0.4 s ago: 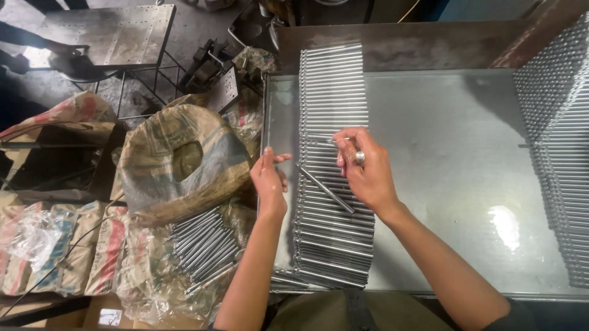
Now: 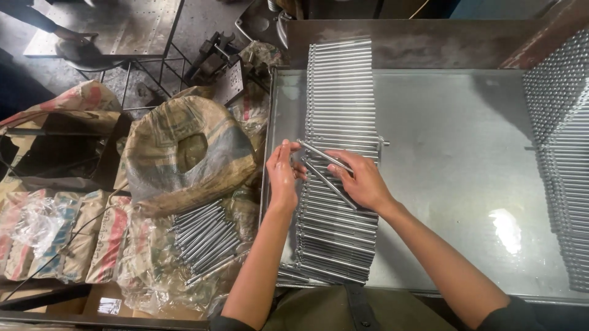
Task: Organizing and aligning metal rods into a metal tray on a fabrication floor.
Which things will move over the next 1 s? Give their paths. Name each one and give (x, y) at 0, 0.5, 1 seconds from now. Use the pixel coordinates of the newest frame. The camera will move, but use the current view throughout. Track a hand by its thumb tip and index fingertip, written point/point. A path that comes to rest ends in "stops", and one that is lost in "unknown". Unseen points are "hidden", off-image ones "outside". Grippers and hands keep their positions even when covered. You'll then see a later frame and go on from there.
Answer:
metal rod: (326, 156) (331, 177) (331, 183)
left hand: (287, 141)/(300, 148) (294, 136)/(308, 159) (269, 138)/(282, 154)
right hand: (328, 165)/(324, 152) (333, 182)/(326, 172) (357, 159)/(362, 136)

